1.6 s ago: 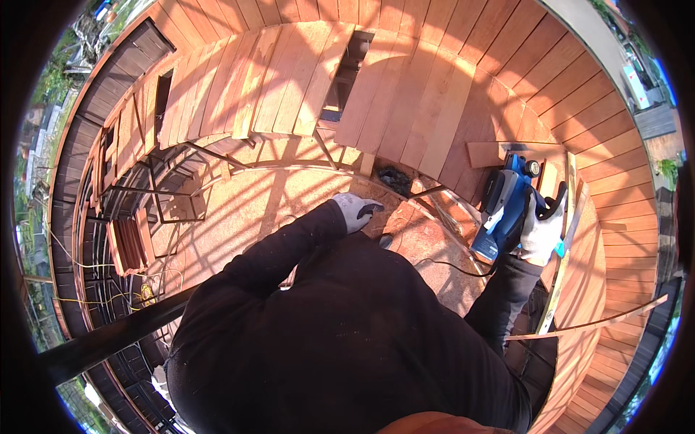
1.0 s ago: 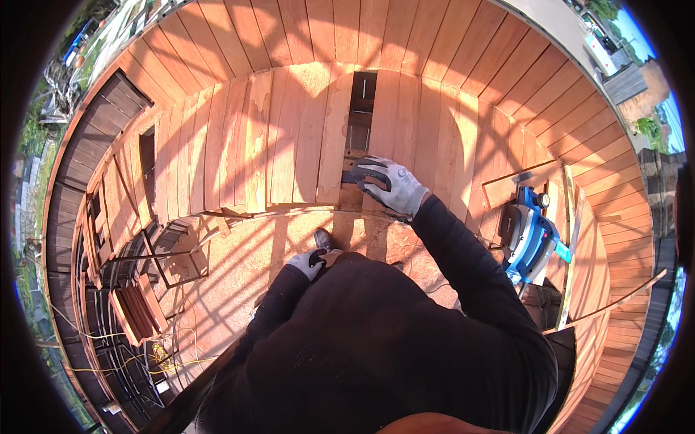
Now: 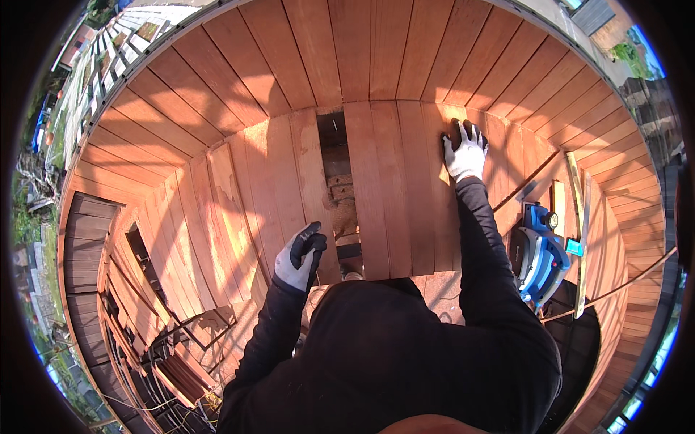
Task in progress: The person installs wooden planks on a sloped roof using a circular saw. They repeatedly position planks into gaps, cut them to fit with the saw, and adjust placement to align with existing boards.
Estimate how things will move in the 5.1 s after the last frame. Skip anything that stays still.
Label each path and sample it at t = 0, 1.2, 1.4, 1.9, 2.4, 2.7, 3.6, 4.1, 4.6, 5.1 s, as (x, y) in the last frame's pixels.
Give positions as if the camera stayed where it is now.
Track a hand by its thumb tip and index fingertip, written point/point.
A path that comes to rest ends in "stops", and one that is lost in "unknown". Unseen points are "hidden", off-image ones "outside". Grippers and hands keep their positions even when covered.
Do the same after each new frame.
reddish wooden plank: (367, 190) (363, 183) (363, 182) (360, 182) (374, 184) (371, 183) (259, 215) (210, 243) stops
reddish wooden plank: (393, 188) (393, 188) (392, 179) (388, 181) (391, 175) (391, 175) (281, 203) (222, 229) stops
reddish wooden plank: (417, 187) (417, 187) (417, 187) (417, 187) (417, 187) (417, 187) (406, 185) (375, 190) (351, 188) (414, 178)
left hand: (317, 248)/(316, 227) (372, 190)/(375, 189) (370, 191)/(374, 189) (374, 186)/(373, 184) (376, 181)/(379, 179) (379, 184)/(375, 176) (274, 225)/(267, 204) (217, 254)/(211, 236) (212, 256)/(215, 246) (216, 254)/(209, 233)
right hand: (444, 136)/(458, 120) (394, 201)/(403, 171) (386, 207)/(391, 177) (392, 198)/(398, 171) (399, 202)/(402, 179) (404, 204)/(412, 180) (386, 205)/(400, 166) (367, 202)/(382, 163) (347, 205)/(356, 163) (400, 201)/(408, 169)

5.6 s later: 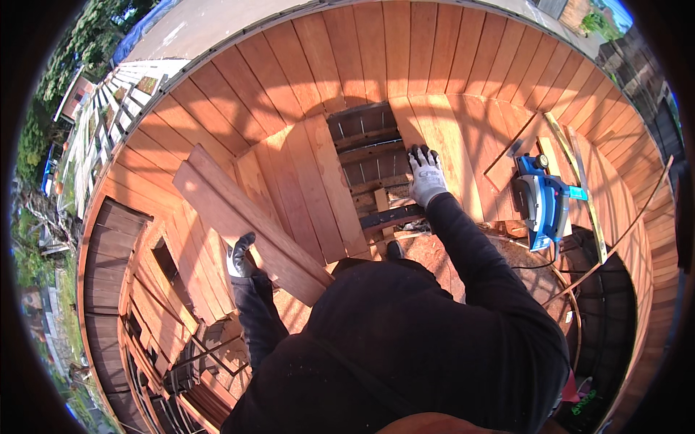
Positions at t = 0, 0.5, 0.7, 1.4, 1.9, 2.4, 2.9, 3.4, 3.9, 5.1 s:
reddish wooden plank: (243, 230) (249, 223) (256, 220) (378, 177) (387, 170) (384, 171) (373, 178) stops
reddish wooden plank: (257, 214) (266, 208) (274, 205) (399, 170) (412, 164) (401, 165) stops
left hand: (245, 242)/(242, 231) (254, 233)/(250, 220) (264, 225)/(261, 211) (380, 170)/(380, 167) (390, 165)/(387, 162) (377, 164)/(373, 158) (367, 173)/(364, 164) (370, 164)/(368, 160) (376, 175)/(370, 177) (370, 169)/(366, 172)
right hand: (414, 179)/(411, 151) (410, 177)/(414, 147) (404, 172)/(416, 141) (413, 189)/(418, 170) (443, 183)/(449, 163) unknown

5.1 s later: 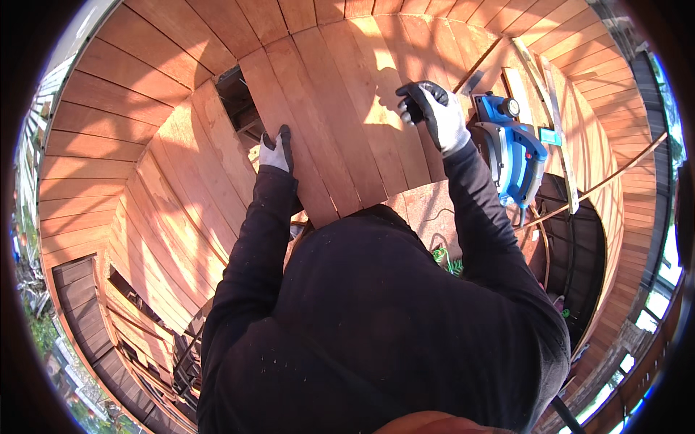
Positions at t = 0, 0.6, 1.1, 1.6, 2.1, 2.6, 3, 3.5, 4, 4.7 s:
wooden plank with pale patches: (230, 157) (230, 157) (230, 157) (230, 157) (230, 157) (230, 157) (230, 157) (241, 164) (250, 156) (249, 162)
left hand: (282, 128)/(280, 130) (284, 125)/(282, 126) (281, 125)/(281, 127) (287, 131)/(263, 121) unknown
right hand: (403, 97)/(394, 107) (392, 197)/(393, 179) (408, 180)/(403, 171) (386, 209)/(386, 197) (346, 131)/(342, 94) (275, 75)/(278, 56) (254, 97)/(249, 79) (242, 153)/(250, 119) (252, 135)/(251, 123) (253, 129)/(253, 105)

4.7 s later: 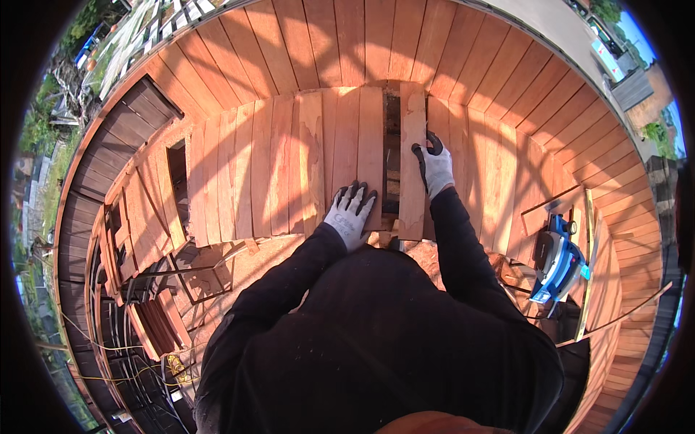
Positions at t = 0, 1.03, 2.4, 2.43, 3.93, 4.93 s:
wooden plank with pale patches: (413, 161) (399, 167) (392, 166) (393, 165) (391, 161) (397, 160)
reddish wooden plank: (370, 157) (314, 135) (325, 148) (335, 153) (369, 159) (370, 161)
wooden plank with pale streaked edge: (313, 163) (313, 163) (313, 163) (313, 163) (313, 163) (344, 155)
left hand: (367, 232)/(372, 191) (275, 167)/(278, 158) (304, 208)/(299, 184) (310, 211)/(308, 186) (368, 237)/(371, 192) (331, 208)/(337, 186)
right hand: (416, 146)/(424, 132) (399, 154)/(401, 147) (399, 153)/(403, 140) (399, 153)/(405, 138) (395, 156)/(402, 139) (374, 181)/(375, 155)

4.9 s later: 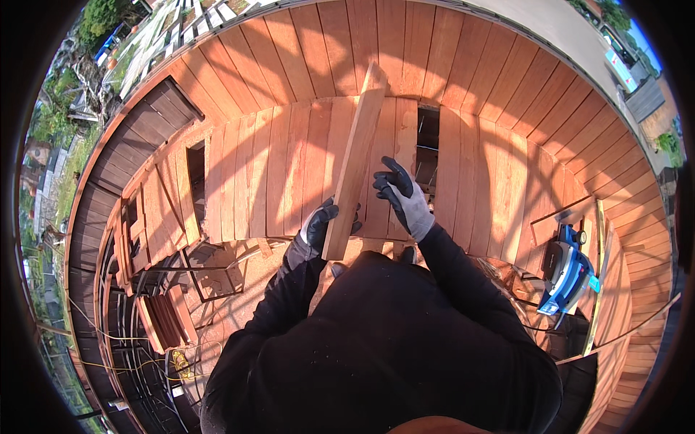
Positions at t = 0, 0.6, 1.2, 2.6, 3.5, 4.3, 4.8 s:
wooden plank with pale streaked edge: (354, 161) (434, 166) (432, 169) (426, 174) stops
left hand: (340, 211)/(348, 191) (405, 237)/(409, 241) (401, 250)/(411, 247) (419, 228)/(428, 229) (409, 238)/(420, 238) (413, 249)/(413, 245) (371, 245)/(378, 247)
right hand: (383, 186)/(385, 162) (425, 168)/(423, 157) (496, 168)/(501, 156) (492, 171)/(504, 155) (492, 170)/(504, 154) (493, 174)/(504, 158) (493, 177)/(500, 160)

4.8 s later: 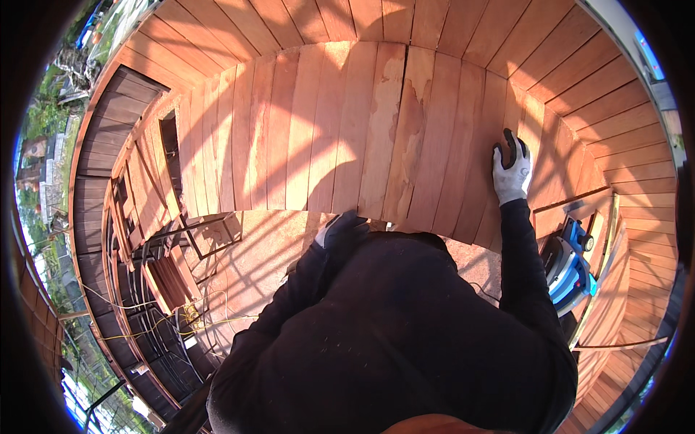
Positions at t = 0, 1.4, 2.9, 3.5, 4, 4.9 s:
wooden plank with pale patches: (381, 130) (328, 112) (245, 129) stops
reddish wooden plank: (353, 127) (306, 122) (272, 129) stops
wooden plank with pale streaked edge: (408, 133) (369, 126) (410, 135) (364, 131) (408, 134) (408, 140)
left hand: (347, 214)/(356, 215) (309, 212)/(320, 209) (419, 101)/(410, 95) (375, 93)/(354, 82) (420, 103)/(414, 101) (418, 105)/(414, 103)
right hand: (497, 148)/(509, 129) (349, 216)/(350, 205) (493, 191)/(514, 176) (485, 194)/(506, 177) stops

